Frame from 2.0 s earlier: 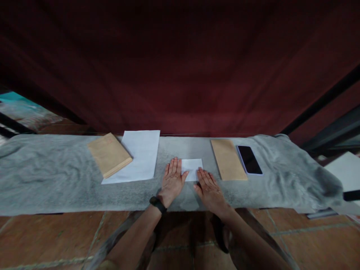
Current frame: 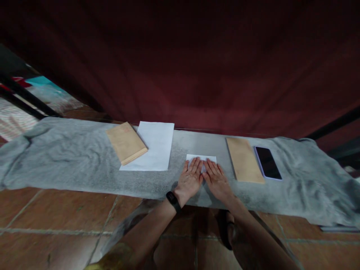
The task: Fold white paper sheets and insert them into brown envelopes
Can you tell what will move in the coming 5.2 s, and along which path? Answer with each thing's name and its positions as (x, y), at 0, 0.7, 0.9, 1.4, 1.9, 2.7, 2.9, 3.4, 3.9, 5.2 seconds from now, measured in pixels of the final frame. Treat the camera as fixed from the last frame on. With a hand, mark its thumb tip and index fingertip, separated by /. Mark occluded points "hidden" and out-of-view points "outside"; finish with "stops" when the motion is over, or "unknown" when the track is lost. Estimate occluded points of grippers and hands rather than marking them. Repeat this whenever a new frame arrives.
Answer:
left hand: (201, 175)/(203, 163) (198, 170)/(192, 157) (199, 171)/(192, 157) (199, 171)/(197, 158) (202, 172)/(204, 160) (202, 171)/(202, 159) (203, 172)/(201, 159) (203, 172)/(200, 159) (200, 171)/(197, 158) (175, 157)/(175, 149)
right hand: (205, 175)/(204, 163) (210, 173)/(214, 160) (211, 173)/(215, 160) (212, 170)/(216, 158) (204, 171)/(204, 159) (210, 169)/(214, 157) (212, 170)/(216, 157) (210, 170)/(213, 157) (207, 173)/(210, 160) (204, 175)/(206, 161)

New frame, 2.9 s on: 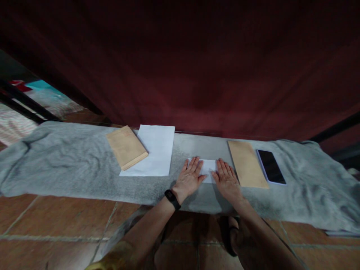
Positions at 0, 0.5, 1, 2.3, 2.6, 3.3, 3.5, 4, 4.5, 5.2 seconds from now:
brown envelope: (127, 147) (127, 147) (127, 147) (127, 147) (126, 145) (162, 148) (185, 145) (189, 153) (200, 157) (202, 171)
left hand: (205, 177)/(203, 163) (205, 177)/(202, 163) (202, 176)/(199, 162) (177, 162)/(176, 153) (132, 154)/(117, 150) (158, 158)/(153, 158) (188, 165)/(185, 165) (201, 171)/(197, 174) (213, 187)/(210, 193) (201, 189)/(207, 160)
right hand: (214, 174)/(218, 161) (212, 175)/(215, 161) (210, 177)/(212, 164) (206, 180)/(208, 165) (205, 180)/(208, 166) (205, 177)/(206, 165) (206, 170)/(205, 162) (213, 167)/(210, 165) (220, 162)/(218, 164) (218, 170)/(213, 165)

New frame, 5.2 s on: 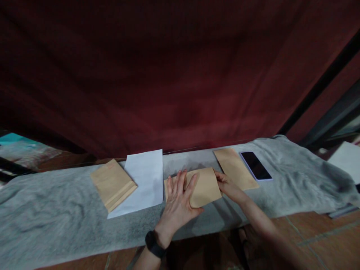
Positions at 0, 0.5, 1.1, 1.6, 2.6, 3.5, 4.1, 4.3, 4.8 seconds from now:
folded white paper: (192, 191) (192, 191) (196, 187) (205, 170) (203, 180) hidden hidden hidden hidden
brown envelope: (195, 188) (190, 187) (164, 186) (164, 188) (180, 187) (188, 174) (193, 166) (195, 164) (191, 168)
left hand: (199, 208)/(196, 176) (192, 199)/(190, 174) (165, 198)/(161, 173) (165, 201)/(163, 175) (181, 203)/(179, 173) unknown
right hand: (208, 183)/(204, 179) (211, 176)/(210, 179) (206, 187)/(210, 182) (216, 169)/(217, 167) (203, 180)/(202, 184) unknown

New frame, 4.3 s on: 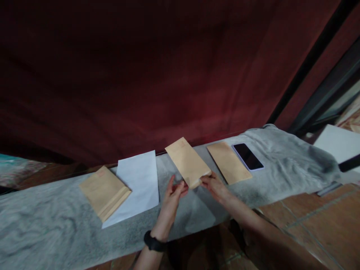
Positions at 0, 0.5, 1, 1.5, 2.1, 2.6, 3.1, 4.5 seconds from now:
brown envelope: (188, 162) (184, 167) (192, 179) stops
left hand: (182, 182)/(174, 175) (191, 189)/(186, 181) (191, 203)/(187, 191) (195, 186)/(194, 175) (205, 200)/(199, 182) (209, 215)/(206, 192) (205, 216)/(205, 195) (198, 209)/(196, 212)
right hand: (201, 179)/(201, 174) (198, 184)/(198, 178) (199, 185)/(194, 175) (198, 190)/(192, 179) (192, 172)/(190, 163) (191, 176)/(188, 166) (194, 187)/(190, 177) (203, 192)/(198, 179)

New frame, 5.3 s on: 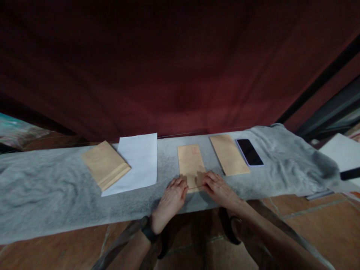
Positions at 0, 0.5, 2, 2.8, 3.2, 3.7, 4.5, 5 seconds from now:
left hand: (187, 189)/(189, 189) (183, 190)/(189, 178) (191, 183)/(187, 170) (202, 194)/(203, 178) (204, 208)/(207, 182) (189, 169)/(191, 163) (196, 156)/(196, 147) (200, 162)/(199, 153)
right hand: (205, 185)/(203, 186) (191, 208)/(190, 187) (207, 171)/(208, 162) (195, 167)/(191, 158) (193, 156)/(193, 147) (192, 174)/(190, 161) (197, 211)/(186, 189) (197, 207)/(185, 191)

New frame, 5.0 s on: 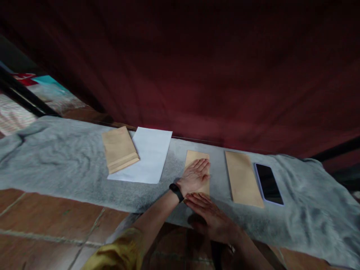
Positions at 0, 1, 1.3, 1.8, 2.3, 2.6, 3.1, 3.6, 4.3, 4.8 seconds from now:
left hand: (208, 176)/(210, 165) (213, 208)/(217, 192) (216, 222)/(218, 198) (217, 247)/(221, 214) (206, 211)/(212, 212) (200, 206)/(206, 192) (196, 199)/(199, 184) (192, 182)/(197, 170) (200, 167)/(201, 158) (197, 168)/(194, 157)
right hand: (193, 225)/(185, 203) (215, 195)/(205, 192) (212, 183)/(206, 175) (199, 186)/(195, 174) (198, 179)/(198, 167) (199, 174)/(199, 163) (201, 171)/(204, 160) (199, 181)/(200, 169) (189, 213)/(191, 191) (189, 225)/(186, 203)

